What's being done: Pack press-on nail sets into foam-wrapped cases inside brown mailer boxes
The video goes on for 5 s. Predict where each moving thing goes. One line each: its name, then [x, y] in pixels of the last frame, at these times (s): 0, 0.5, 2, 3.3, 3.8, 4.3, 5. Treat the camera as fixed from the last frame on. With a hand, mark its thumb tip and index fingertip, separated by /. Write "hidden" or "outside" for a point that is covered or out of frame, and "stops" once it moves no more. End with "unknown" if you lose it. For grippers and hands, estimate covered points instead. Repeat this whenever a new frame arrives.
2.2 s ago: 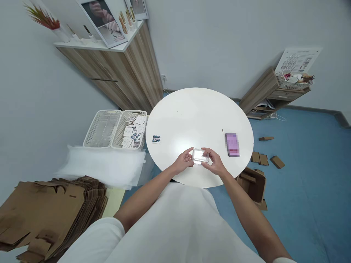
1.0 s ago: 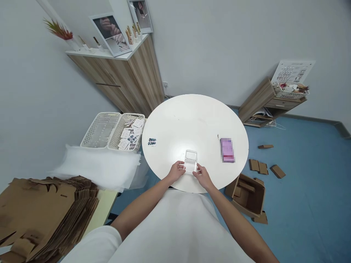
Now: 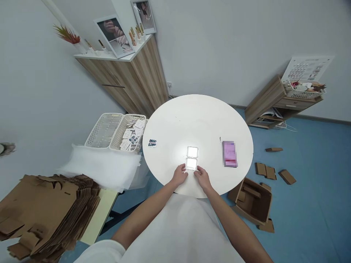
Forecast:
clear plastic hinged case: [192, 159] [191, 158] [192, 156] [192, 156] [191, 157] [193, 161] [196, 167]
card of dark blue press-on nails: [152, 143] [152, 143] [152, 143] [191, 162] [190, 162] [192, 164] [196, 167]
left hand: [187, 174]/[186, 165] [185, 174]/[184, 163] [149, 149]/[152, 140] [187, 168]/[189, 157] [187, 167]/[188, 164] [187, 166]/[187, 160] [188, 164]/[191, 162]
right hand: [195, 172]/[196, 166] [195, 172]/[197, 165] [158, 149]/[158, 141] [196, 169]/[196, 157] [194, 168]/[195, 159] [201, 167]/[202, 162] [205, 163]/[202, 160]

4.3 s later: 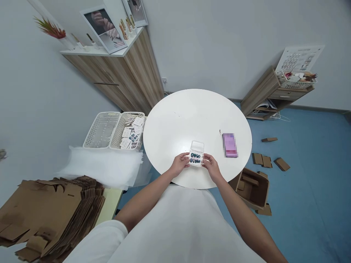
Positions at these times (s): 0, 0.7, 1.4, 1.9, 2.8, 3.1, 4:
clear plastic hinged case: [196, 155] [200, 159] [195, 160] [182, 157] [151, 138] stops
card of dark blue press-on nails: [195, 158] [200, 160] [196, 160] [182, 156] [151, 137] stops
left hand: [191, 160]/[190, 154] [192, 158]/[194, 156] [190, 163]/[189, 158] [177, 161]/[175, 157] [152, 144]/[149, 139] [151, 144]/[148, 138] [147, 160]/[148, 156]
right hand: [204, 160]/[204, 155] [208, 155]/[205, 153] [202, 165]/[203, 161] [188, 161]/[189, 157] [154, 143]/[155, 141] [153, 143]/[158, 137] [157, 153]/[159, 148]

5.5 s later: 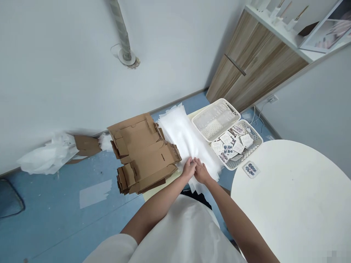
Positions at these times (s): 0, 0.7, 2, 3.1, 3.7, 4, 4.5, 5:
clear plastic hinged case: [251, 169] [251, 169] [251, 169] [251, 169] [251, 169] [251, 169] [262, 179] [313, 255]
card of dark blue press-on nails: [251, 169] [251, 169] [251, 169] [251, 169] [251, 169] [251, 169] [263, 178] [313, 255]
white foam wrap sheet: [188, 142] [189, 144] [246, 197] [253, 201] [248, 197] stops
right hand: [195, 172]/[192, 160] [205, 157]/[205, 152] [305, 261]/[306, 248] [269, 248]/[278, 244] [273, 237]/[279, 231] [255, 200]/[258, 192] [255, 195]/[258, 182] [281, 254]/[285, 243]

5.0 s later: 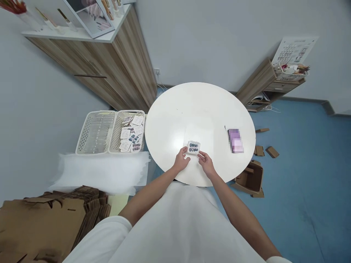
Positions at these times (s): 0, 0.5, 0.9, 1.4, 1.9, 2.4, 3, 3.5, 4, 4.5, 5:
clear plastic hinged case: [193, 148] [205, 160] [215, 165] [215, 165] [215, 165] [212, 166] [211, 173] [214, 168] [212, 165] hidden hidden
card of dark blue press-on nails: [193, 148] [205, 160] [215, 165] [215, 165] [215, 165] hidden hidden hidden hidden hidden hidden
left hand: [188, 158]/[187, 147] [194, 168]/[193, 156] [194, 177]/[194, 167] [195, 173]/[200, 171] [194, 163]/[195, 165] [194, 162]/[199, 162] [200, 173]/[201, 166] [203, 165]/[200, 163] [192, 159]/[191, 157] [201, 170]/[202, 160] [200, 161]/[199, 158]
right hand: [199, 161]/[199, 152] [205, 171]/[203, 160] [205, 171]/[203, 171] [210, 179]/[208, 172] [210, 162]/[209, 165] [208, 165]/[203, 166] [207, 173]/[205, 168] [209, 162]/[208, 162] [213, 157]/[210, 154] [208, 168]/[204, 161] [208, 158]/[206, 157]

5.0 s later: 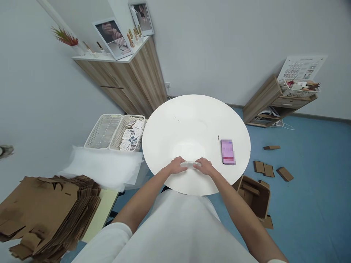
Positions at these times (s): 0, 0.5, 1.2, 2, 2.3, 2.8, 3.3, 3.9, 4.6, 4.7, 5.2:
white foam wrap sheet: [190, 159] [188, 160] [186, 159] [180, 161] [182, 161] [179, 162] [174, 159] [177, 158] [177, 158] stops
left hand: [187, 168]/[187, 165] [176, 162]/[176, 159] [185, 177]/[191, 167] [182, 170]/[184, 168] [182, 170]/[184, 168] [171, 165]/[165, 159] [168, 164]/[163, 164] [175, 167]/[174, 167] [175, 172]/[178, 166] [175, 173]/[180, 165] [175, 173]/[178, 162]
right hand: [195, 166]/[195, 165] [201, 159]/[202, 155] [197, 167]/[199, 165] [187, 170]/[187, 165] [189, 174]/[188, 168] [185, 173]/[184, 167] [179, 171]/[178, 166] [176, 169]/[177, 166] [181, 165]/[181, 163] [181, 166]/[180, 164] [178, 172]/[176, 161]

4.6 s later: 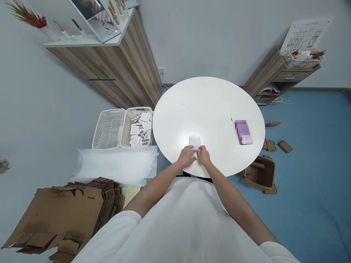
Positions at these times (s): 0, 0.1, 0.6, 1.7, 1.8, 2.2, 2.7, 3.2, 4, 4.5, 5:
white foam wrap sheet: [195, 145] [194, 145] [195, 148] [195, 149] [195, 149] [196, 149] [173, 135] [161, 125] stops
flat brown cardboard mailer box: [55, 218] [55, 218] [55, 218] [55, 218] [55, 218] [55, 218] [55, 218] [55, 218] [55, 218] [61, 224] [70, 215]
left hand: [195, 159]/[197, 152] [196, 159]/[199, 152] [196, 159]/[197, 149] [190, 151]/[188, 149] [189, 151]/[187, 149] [190, 152]/[186, 149] [171, 142]/[169, 138] [163, 136]/[157, 128] [149, 179]/[148, 174] [100, 227]/[96, 224] [97, 225]/[93, 220]
right hand: [199, 151]/[198, 149] [200, 153]/[197, 150] [198, 158]/[194, 148] [201, 147]/[204, 142] [203, 150]/[205, 145] [200, 151]/[202, 150] [178, 140]/[179, 135] [166, 130]/[169, 125] [160, 161]/[159, 159] [114, 189]/[110, 184] [97, 189]/[97, 186]

